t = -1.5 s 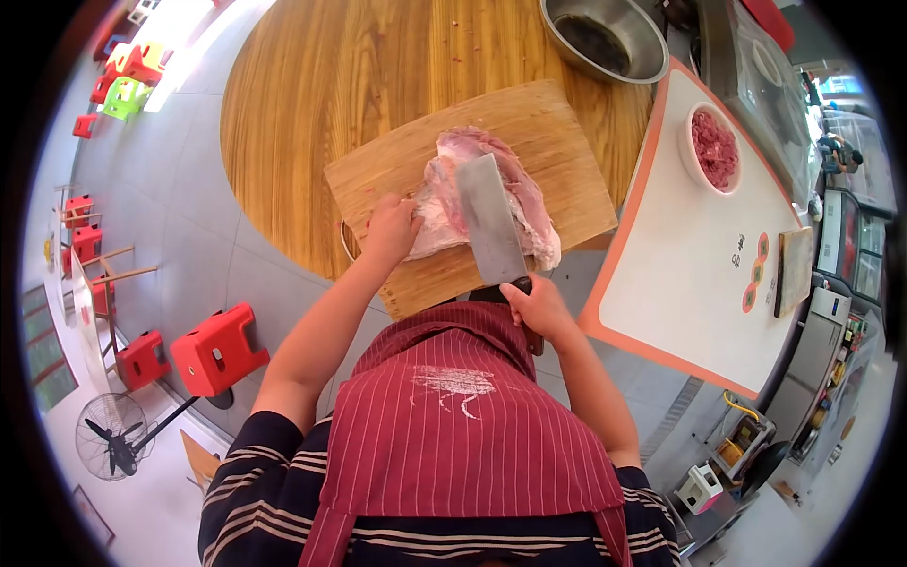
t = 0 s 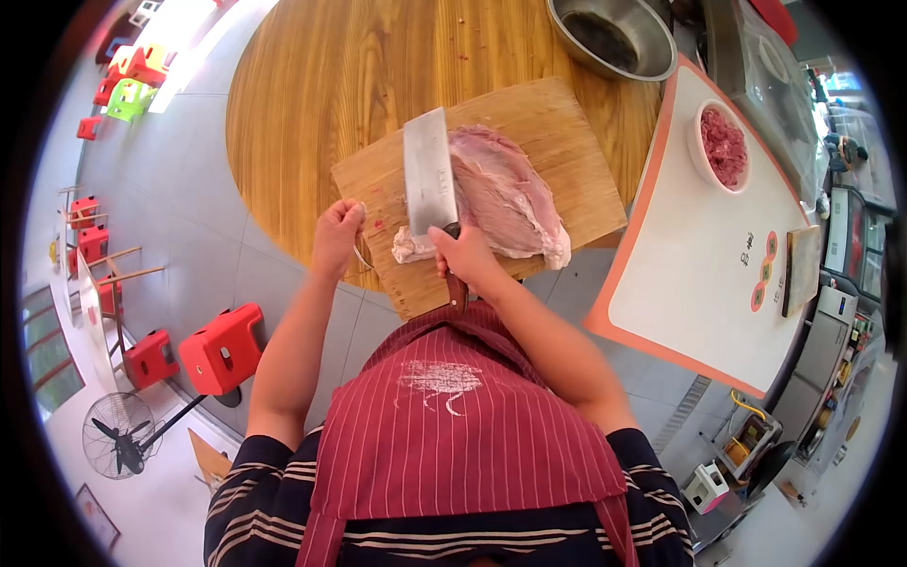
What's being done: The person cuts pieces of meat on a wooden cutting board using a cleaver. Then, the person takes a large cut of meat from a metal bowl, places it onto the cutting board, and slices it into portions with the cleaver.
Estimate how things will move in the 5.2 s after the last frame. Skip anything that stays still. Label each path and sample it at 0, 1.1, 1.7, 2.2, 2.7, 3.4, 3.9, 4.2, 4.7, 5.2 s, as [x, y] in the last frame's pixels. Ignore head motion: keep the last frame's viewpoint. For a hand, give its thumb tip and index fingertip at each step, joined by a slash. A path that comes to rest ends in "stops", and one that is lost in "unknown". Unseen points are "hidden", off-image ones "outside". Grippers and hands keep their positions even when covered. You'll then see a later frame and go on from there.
steel cleaver with dark handle: [432, 191] [450, 230] [420, 190] [462, 264] [607, 409] [606, 496] [592, 495] [556, 512] [529, 535] [565, 510]
thin strip of sinew: [359, 238] [402, 209] [379, 205] [331, 178] [571, 294] hidden hidden hidden hidden hidden
left hand: [361, 207]/[363, 214] [397, 201]/[394, 202] [368, 198]/[371, 199] [330, 174]/[335, 159] [558, 294]/[571, 290] [689, 415]/[689, 417] [671, 420]/[671, 419] [652, 493]/[650, 491] [616, 562]/[616, 559] [631, 507]/[629, 506]
right hand: [430, 234]/[438, 250] [463, 278]/[469, 287] [426, 236]/[435, 249] [482, 321]/[486, 314] [582, 446]/[584, 437] [581, 507]/[574, 504] [577, 499]/[567, 500] [550, 511]/[541, 511] [528, 535]/[522, 534] [556, 519]/[546, 522]

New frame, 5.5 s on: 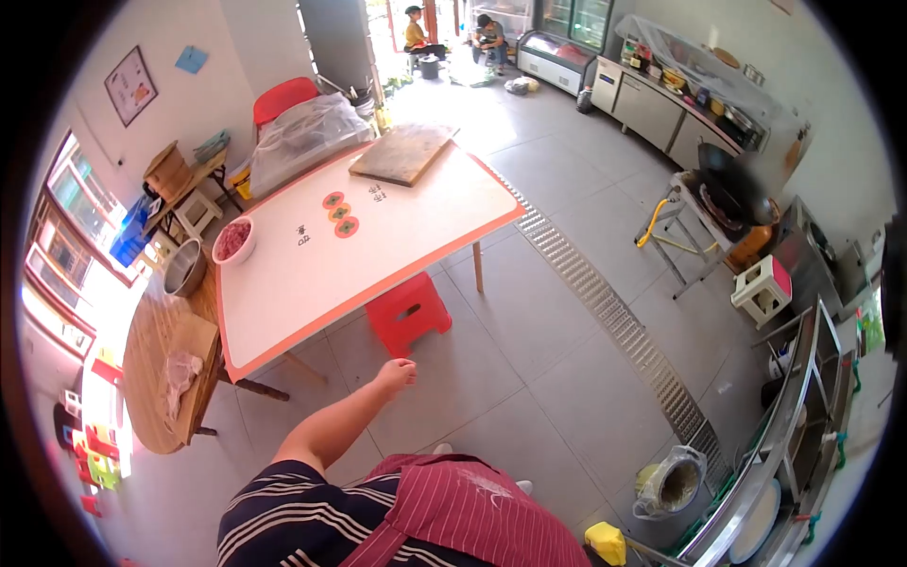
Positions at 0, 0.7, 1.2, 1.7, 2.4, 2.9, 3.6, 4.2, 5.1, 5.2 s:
steel cleaver with dark handle: [442, 498] [362, 374] [229, 380] [214, 339] [199, 352] [201, 340] [209, 346] [200, 339] stops
large cut of raw pork: [180, 377] [180, 377] [180, 377] [180, 377] [177, 372] [141, 360] [149, 373] [159, 349] stops
left hand: [416, 370]/[418, 370] [260, 493]/[263, 492] [193, 449]/[195, 451] [183, 410]/[182, 415] [182, 400]/[185, 400] [150, 379]/[151, 375] [175, 368]/[181, 371] [178, 357]/[178, 350] [186, 351]/[185, 351] [184, 349]/[184, 352]
right hand: [555, 493]/[558, 505] [391, 399]/[398, 392] [241, 398]/[247, 387] [220, 357]/[228, 351] [198, 378]/[208, 371] [201, 364]/[209, 358] [206, 371]/[217, 366] [199, 360]/[208, 353] stops

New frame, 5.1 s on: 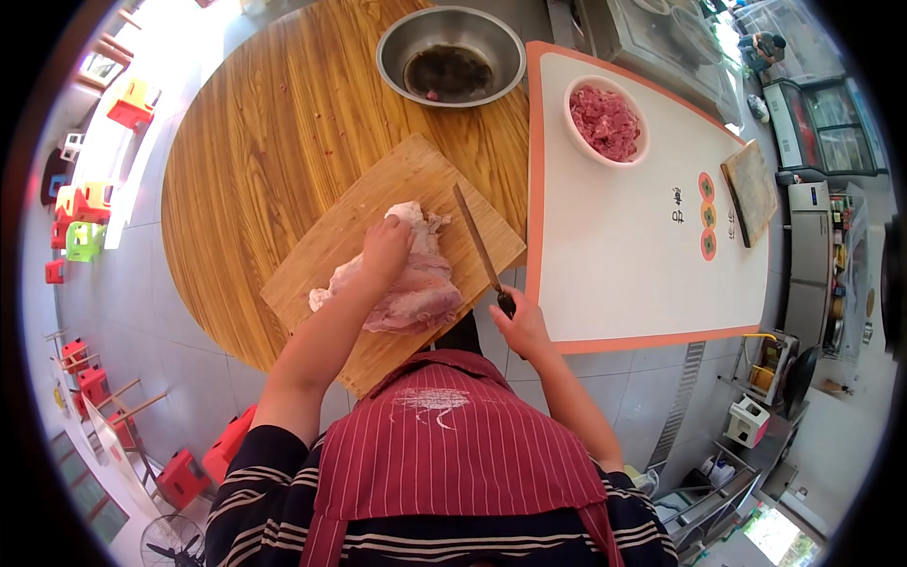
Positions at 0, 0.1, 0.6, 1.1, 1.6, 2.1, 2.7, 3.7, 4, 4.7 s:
steel cleaver with dark handle: [480, 248] [478, 248] [415, 249] [405, 272] [389, 293] [490, 270] [480, 256] [440, 222] [396, 210] [377, 156]
large cut of raw pork: [408, 281] [409, 281] [387, 294] [387, 294] [387, 294] [387, 294] [387, 266] [381, 266] [368, 275] [369, 278]
left hand: [413, 236]/[407, 233] [410, 233]/[404, 234] [383, 246]/[380, 249] [357, 261]/[360, 270] [302, 247]/[299, 252] [386, 203]/[387, 212] [350, 180]/[346, 179] [371, 193]/[367, 192] [369, 192]/[363, 192] [326, 159]/[329, 166]
right hand: [492, 308]/[502, 288] [492, 310]/[501, 290] [431, 302]/[437, 308] [431, 321]/[435, 325] [427, 340]/[435, 340] [507, 331]/[514, 336] [498, 316]/[504, 317] [453, 278]/[458, 288] [397, 259]/[402, 271] [370, 200]/[373, 207]

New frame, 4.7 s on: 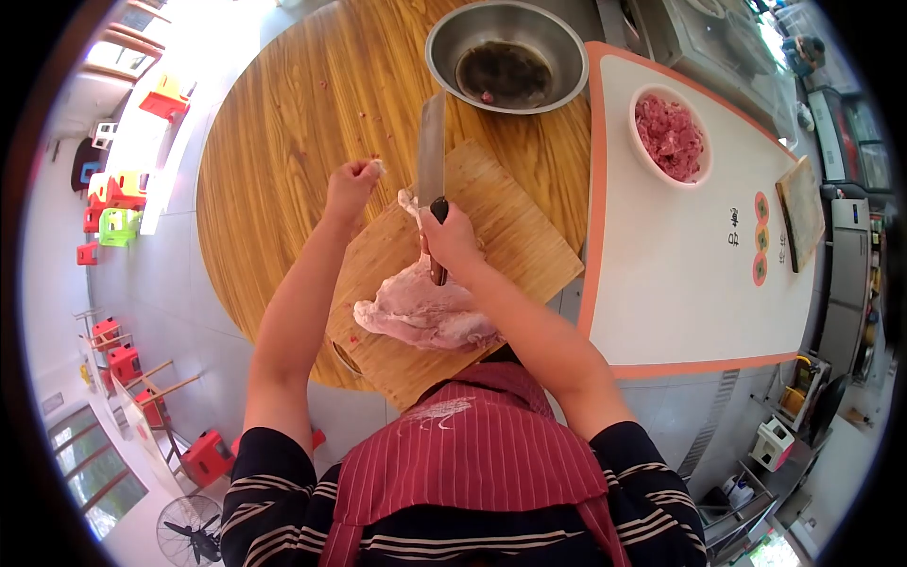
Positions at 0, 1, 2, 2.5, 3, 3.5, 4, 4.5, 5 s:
steel cleaver with dark handle: [432, 167] [451, 225] [436, 197] [423, 185] [416, 176] [402, 220] [428, 187] [417, 222] [379, 178]
small white fat trimmings: [376, 167] hidden hidden hidden [382, 183] [364, 178] [342, 208] [398, 218] [357, 233]
left hand: [376, 166]/[378, 174] [408, 202]/[405, 204] [412, 196]/[409, 199] [399, 190]/[394, 193] [378, 167]/[380, 177] [350, 164]/[354, 169] [329, 196]/[332, 198] [389, 224]/[385, 219] [355, 234]/[355, 238]
right hand: [424, 215]/[428, 222] [451, 284]/[456, 294] [429, 249]/[430, 262] [411, 247]/[414, 257] [405, 226]/[410, 236] [405, 277]/[409, 285] [422, 255]/[429, 261] [418, 279]/[424, 284] [377, 225]/[393, 225]

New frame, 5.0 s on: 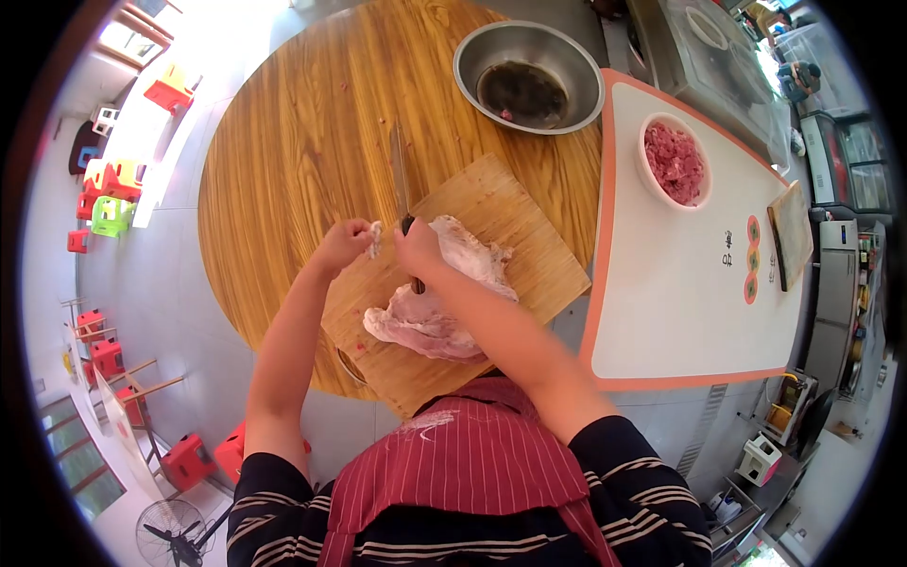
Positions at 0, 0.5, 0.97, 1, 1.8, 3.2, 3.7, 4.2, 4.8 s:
steel cleaver with dark handle: [401, 184] [500, 218] [499, 239] [495, 238] [431, 222] [664, 497] [638, 520] [592, 527] [666, 542]
large cut of raw pork: [439, 299] [439, 299] [438, 297] [438, 297] [454, 303] [434, 401] stops
small white fat trimmings: [374, 238] hidden hidden hidden hidden [679, 440] [751, 440] [742, 490] [679, 547]
left hand: [372, 238]/[372, 243] [423, 215]/[429, 217] [442, 208]/[440, 209] [440, 207]/[438, 208] [411, 204]/[407, 205] [684, 437]/[690, 430] [755, 438]/[756, 435] [742, 494]/[741, 494] [679, 553]/[676, 546]
right hand: [397, 231]/[411, 233] [489, 275]/[492, 272] [491, 293]/[494, 302] [487, 294]/[491, 302] [411, 271]/[415, 277] [637, 516]/[639, 509] [628, 526]/[622, 526] [589, 522]/[585, 522] [678, 535]/[674, 535]

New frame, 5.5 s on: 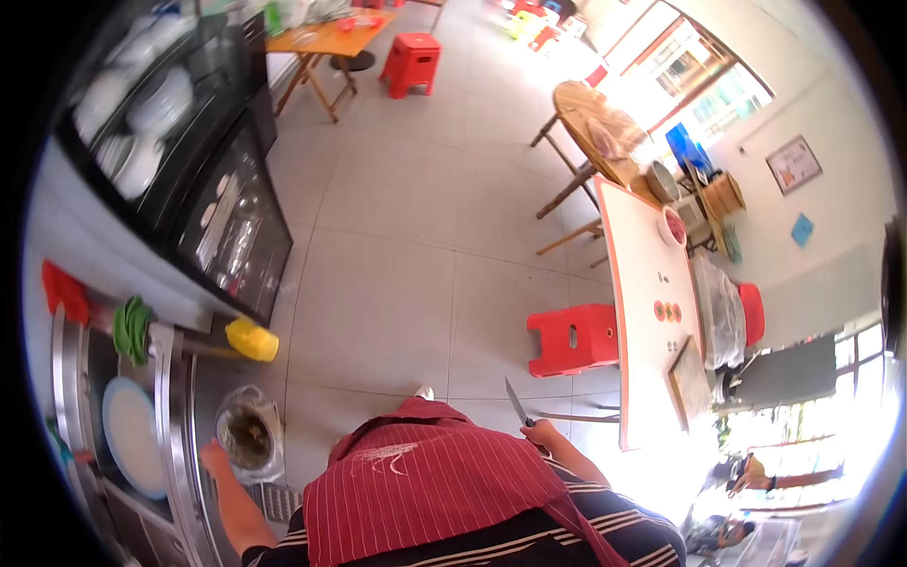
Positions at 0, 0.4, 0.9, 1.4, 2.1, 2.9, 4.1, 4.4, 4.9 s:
steel cleaver with dark handle: [517, 405] [529, 388] [543, 318] [604, 220] [627, 166] [621, 151] [612, 147] [610, 154] [610, 156]
left hand: [216, 439]/[217, 447] [317, 340]/[315, 349] [417, 170]/[413, 172] [564, 127]/[550, 131] [599, 143]/[595, 148] [591, 123]/[590, 120] [604, 146]/[606, 147] stops
right hand: [522, 429]/[530, 436] [524, 407]/[528, 418] [538, 334]/[541, 344] [600, 232]/[599, 241] [617, 162]/[614, 167] [614, 149]/[616, 157] [611, 149]/[611, 156] [609, 154]/[609, 161] [609, 157]/[609, 162]

